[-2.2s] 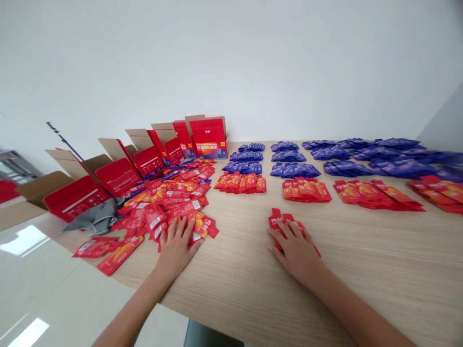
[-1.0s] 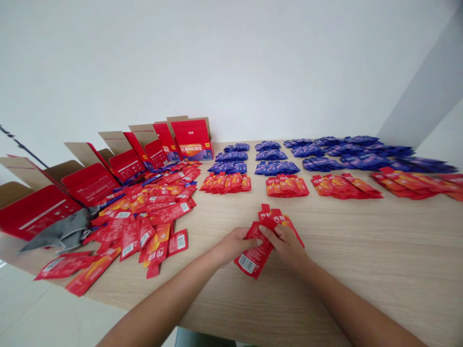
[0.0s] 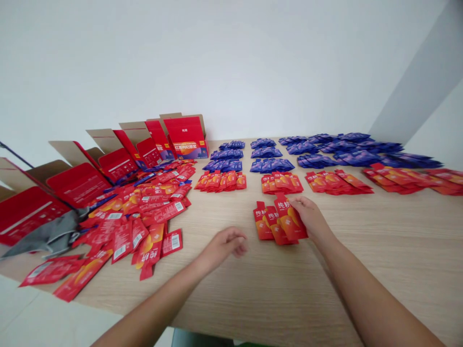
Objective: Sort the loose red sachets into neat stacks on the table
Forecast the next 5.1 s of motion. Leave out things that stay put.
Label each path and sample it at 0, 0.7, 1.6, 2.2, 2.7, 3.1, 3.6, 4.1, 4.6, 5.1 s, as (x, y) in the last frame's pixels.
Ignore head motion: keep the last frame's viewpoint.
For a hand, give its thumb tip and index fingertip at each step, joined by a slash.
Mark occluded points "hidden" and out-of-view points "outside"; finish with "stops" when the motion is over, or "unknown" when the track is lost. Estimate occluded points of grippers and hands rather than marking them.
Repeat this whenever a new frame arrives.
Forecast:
red sachet: (291, 220) (284, 226) (296, 229) (296, 229) hidden hidden hidden hidden hidden hidden
red sachet: (149, 249) (160, 239) (230, 238) (243, 233) (259, 242) (270, 242) (295, 227) (284, 227) (296, 228) (296, 228)
red sachet: (171, 243) (181, 237) (181, 236) (184, 237) (184, 237) (184, 237) (190, 234) (203, 229) (246, 248) (248, 239)
left hand: (246, 238)/(243, 240) (193, 262)/(193, 242) (221, 244)/(230, 221) (249, 246)/(243, 228) (267, 261)/(262, 233) (281, 265)/(271, 246) (188, 241)/(189, 228) (202, 232)/(205, 233) (239, 251)/(237, 255) (229, 213)/(225, 225)
right hand: (287, 201)/(289, 202) (280, 210)/(277, 207) (264, 223)/(253, 225) (257, 218)/(253, 220) (261, 215)/(263, 222) (269, 209)/(272, 216) (287, 200)/(286, 204) (279, 204)/(275, 201) (247, 236)/(248, 238) (255, 227)/(264, 239)

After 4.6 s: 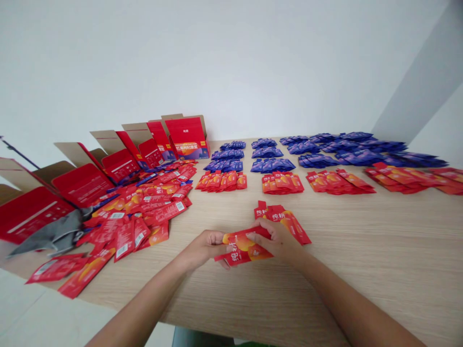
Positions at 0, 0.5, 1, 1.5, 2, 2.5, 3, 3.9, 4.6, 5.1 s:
red sachet: (245, 247) (247, 238) (273, 221) (263, 221) hidden hidden hidden hidden hidden hidden
red sachet: hidden hidden (182, 203) (194, 207) (245, 248) (261, 225) (276, 219) (275, 221) hidden hidden
red sachet: hidden hidden hidden (181, 203) (181, 203) (181, 203) (184, 202) (184, 201) (214, 240) (224, 255)
left hand: (239, 250)/(236, 254) (229, 212)/(225, 224) (188, 212)/(186, 203) (192, 215)/(194, 215) (237, 254)/(233, 253) (218, 216)/(217, 227) (182, 209)/(183, 206) (181, 209)/(184, 208) (214, 250)/(211, 248) (221, 242)/(216, 220)
right hand: (247, 235)/(248, 237) (254, 226)/(264, 238) (280, 212)/(282, 225) (268, 213)/(266, 214) (251, 234)/(251, 234) (268, 219)/(267, 220) (286, 217)/(282, 217) (283, 210)/(281, 212) (274, 211)/(271, 212) (238, 268)/(233, 269)

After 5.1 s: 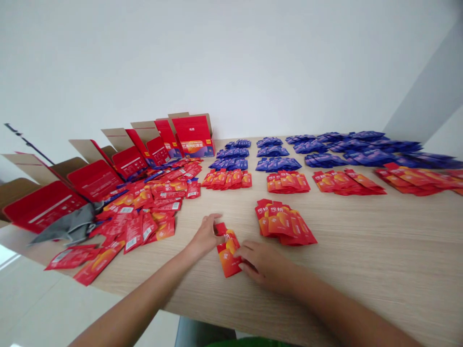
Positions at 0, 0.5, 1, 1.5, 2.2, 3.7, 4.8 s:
stack of red sachets: (284, 223) (284, 223) (284, 223) (280, 220) (281, 224) (262, 218) (258, 210)
red sachet: (229, 251) (258, 249) (293, 219) hidden hidden hidden hidden
left hand: (226, 238)/(221, 217) (257, 238)/(247, 226) (257, 203)/(255, 209) (278, 211)/(275, 209) (279, 227)/(272, 213) (268, 224)/(261, 209) (267, 235)/(261, 203)
right hand: (243, 264)/(237, 265) (252, 231)/(255, 241) (289, 200)/(283, 208) (286, 210)/(283, 211) (277, 208)/(282, 201) (269, 208)/(264, 203) (263, 230)/(269, 197)

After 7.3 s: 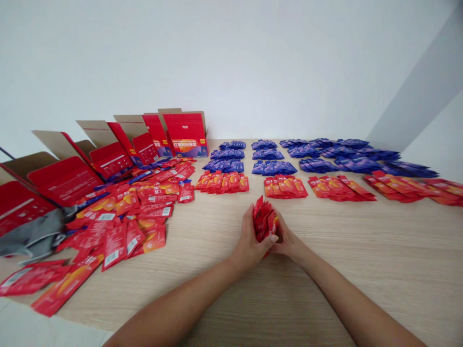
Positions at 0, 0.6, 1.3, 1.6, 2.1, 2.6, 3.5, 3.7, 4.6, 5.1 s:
stack of red sachets: (265, 222) (267, 227) (270, 233) (273, 234) (273, 233) (273, 232) (271, 229) (269, 226) (268, 227) (274, 234)
left hand: (276, 237)/(254, 203) (265, 225)/(257, 204) (263, 219)/(262, 204) (262, 221)/(265, 207) (255, 216)/(262, 209) (253, 214)/(259, 208) (272, 238)/(266, 209) (273, 246)/(261, 206) (271, 251)/(265, 216) unknown
right hand: (264, 247)/(266, 204) (264, 243)/(270, 201) (269, 241)/(268, 207) (274, 239)/(270, 207) (276, 238)/(271, 206) (275, 236)/(272, 211) (270, 231)/(271, 204) (266, 228)/(273, 199) (261, 241)/(266, 212) (266, 222)/(272, 217)

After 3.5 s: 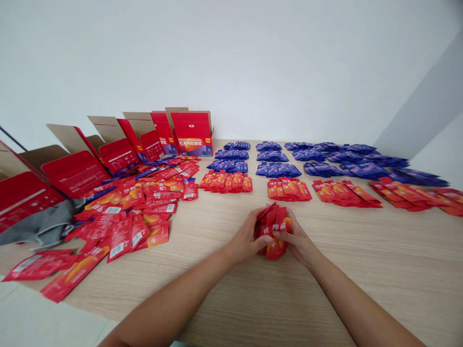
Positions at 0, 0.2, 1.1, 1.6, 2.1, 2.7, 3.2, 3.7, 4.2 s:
stack of red sachets: (273, 230) (272, 227) (271, 228) (277, 235) (275, 237) (278, 241) (279, 241) (283, 241) (284, 237)
red sachet: (190, 191) (190, 191) (190, 191) (190, 191) (190, 191) (192, 189) (189, 182) (274, 215) hidden
left hand: (275, 239)/(269, 210) (275, 247)/(265, 206) (273, 252)/(268, 217) unknown
right hand: (273, 232)/(274, 205) (269, 229)/(277, 201) (264, 242)/(269, 213) (270, 223)/(275, 218) (278, 218)/(276, 220) (279, 217)/(276, 222) (279, 218)/(277, 222) (285, 216)/(277, 214) (288, 213)/(284, 216)

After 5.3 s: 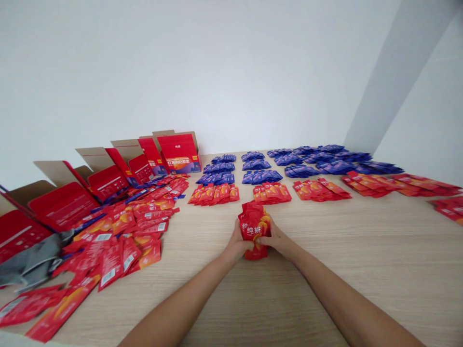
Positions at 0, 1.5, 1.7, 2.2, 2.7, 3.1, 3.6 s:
stack of red sachets: (254, 230) (414, 227) (417, 229) (402, 220) (411, 223) stops
left hand: (253, 246)/(249, 219) (443, 233)/(439, 224) (427, 245)/(415, 231) (429, 242)/(393, 205) (438, 242)/(391, 204) (441, 242)/(391, 204) unknown
right hand: (254, 240)/(254, 212) (412, 217)/(426, 201) (411, 223)/(419, 203) (391, 213)/(402, 199) (438, 204)/(439, 205) (430, 211)/(436, 212) unknown

